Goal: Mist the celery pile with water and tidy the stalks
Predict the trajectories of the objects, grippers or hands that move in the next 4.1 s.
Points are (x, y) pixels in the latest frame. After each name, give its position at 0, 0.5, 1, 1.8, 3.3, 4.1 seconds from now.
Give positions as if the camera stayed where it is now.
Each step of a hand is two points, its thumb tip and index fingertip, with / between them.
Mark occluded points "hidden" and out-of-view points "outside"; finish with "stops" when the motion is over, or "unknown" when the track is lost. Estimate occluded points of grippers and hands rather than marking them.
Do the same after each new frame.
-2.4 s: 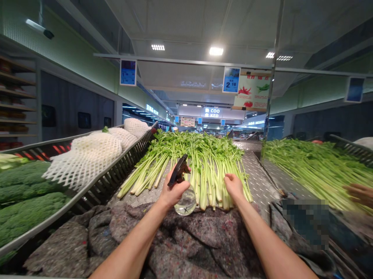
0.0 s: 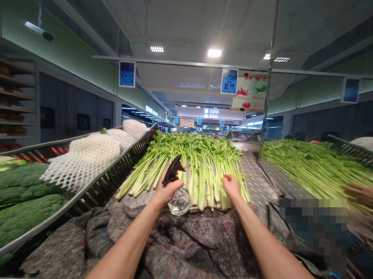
clear spray bottle with black trigger: (178, 191) (177, 190) (169, 186) (170, 186) (182, 193) (187, 204)
left hand: (182, 181)/(186, 170) (181, 180)/(183, 168) (172, 174)/(172, 165) (174, 176)/(174, 165) (187, 184)/(189, 170) (194, 194)/(200, 180)

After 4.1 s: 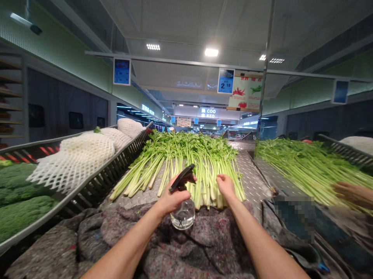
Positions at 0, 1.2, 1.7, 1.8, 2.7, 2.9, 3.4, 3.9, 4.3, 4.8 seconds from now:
clear spray bottle with black trigger: (183, 203) (213, 186) (227, 184) (227, 184) (217, 184) (216, 186) (209, 189) (206, 194) (204, 198) (217, 184)
left hand: (190, 193)/(196, 180) (181, 172)/(174, 159) (165, 169)/(158, 163) (166, 169)/(159, 163) (166, 170)/(162, 162) stops
right hand: (218, 178)/(217, 176) (209, 170)/(210, 167) (228, 168)/(229, 161) (229, 167)/(230, 162) (218, 170)/(216, 163) (216, 171)/(213, 164) (209, 174)/(206, 166) (204, 179)/(199, 169) (201, 182)/(196, 173) (219, 169)/(219, 161)

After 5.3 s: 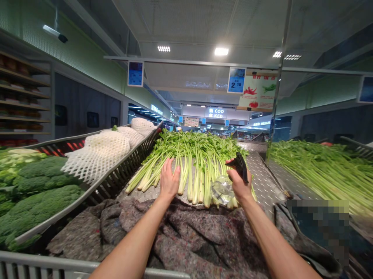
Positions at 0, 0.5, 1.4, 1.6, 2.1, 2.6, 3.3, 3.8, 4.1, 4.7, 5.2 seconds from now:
clear spray bottle with black trigger: (228, 183) (234, 184) (235, 184) (234, 185) (231, 185) (227, 190) (225, 189) (225, 187) (224, 188) (221, 191) (215, 197)
right hand: (229, 169)/(229, 161) (236, 167)/(238, 161) (236, 168)/(238, 161) (234, 169)/(234, 162) (230, 170)/(230, 163) (224, 173)/(222, 166) (223, 172)/(220, 167) (224, 173)/(223, 164) (223, 174)/(221, 166) (218, 177)/(214, 169) (212, 184)/(206, 174)

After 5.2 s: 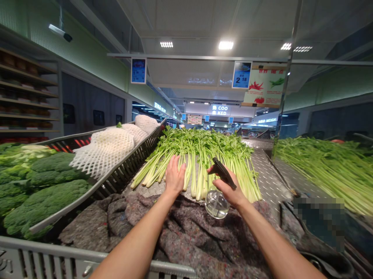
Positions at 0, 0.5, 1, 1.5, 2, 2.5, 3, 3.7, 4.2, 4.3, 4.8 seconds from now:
clear spray bottle with black trigger: (219, 193) (217, 189) (189, 184) (176, 201) (181, 194) (188, 188) (193, 185) (198, 183) (201, 181) (206, 177) (212, 182)
left hand: (183, 164)/(180, 157) (180, 161)/(176, 154) (167, 154)/(164, 146) (145, 154)/(145, 147) (151, 155)/(151, 146) (155, 157)/(155, 148) (161, 161)/(161, 152) (161, 161)/(161, 152) (170, 156)/(168, 148) (175, 154)/(173, 145) (177, 159)/(175, 151)
right hand: (216, 181)/(210, 171) (215, 174)/(212, 166) (190, 167)/(190, 161) (173, 185)/(171, 176) (180, 177)/(180, 170) (188, 172)/(189, 165) (194, 169)/(195, 161) (197, 167)/(199, 161) (202, 164)/(204, 158) (206, 161)/(208, 155) (213, 165)/(213, 159)

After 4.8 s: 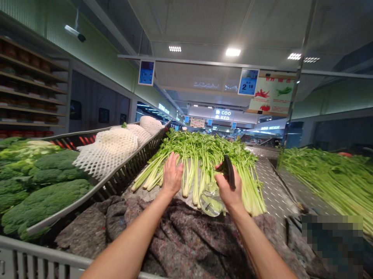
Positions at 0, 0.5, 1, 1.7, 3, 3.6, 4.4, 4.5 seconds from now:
clear spray bottle with black trigger: (217, 191) (224, 192) (224, 190) (241, 194) (254, 193) (247, 193) (242, 194) (242, 194)
right hand: (218, 173)/(218, 166) (225, 173)/(225, 168) (226, 173)/(227, 167) (242, 177)/(243, 172) (257, 175)/(259, 170) (249, 176)/(249, 170) (244, 177)/(242, 171) (244, 177)/(243, 171)

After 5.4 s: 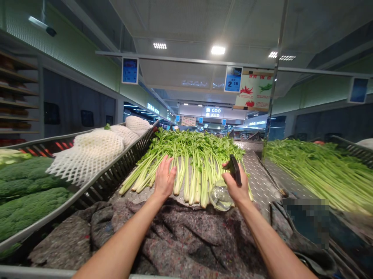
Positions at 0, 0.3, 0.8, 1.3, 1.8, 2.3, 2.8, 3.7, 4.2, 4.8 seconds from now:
right hand: (224, 173)/(224, 165) (223, 173)/(221, 167) (225, 172)/(226, 164) (232, 169)/(233, 163) (233, 169)/(235, 162) (229, 171)/(230, 164) (226, 171)/(225, 166) (222, 174)/(222, 167) (221, 174)/(220, 167) (219, 176)/(218, 169)

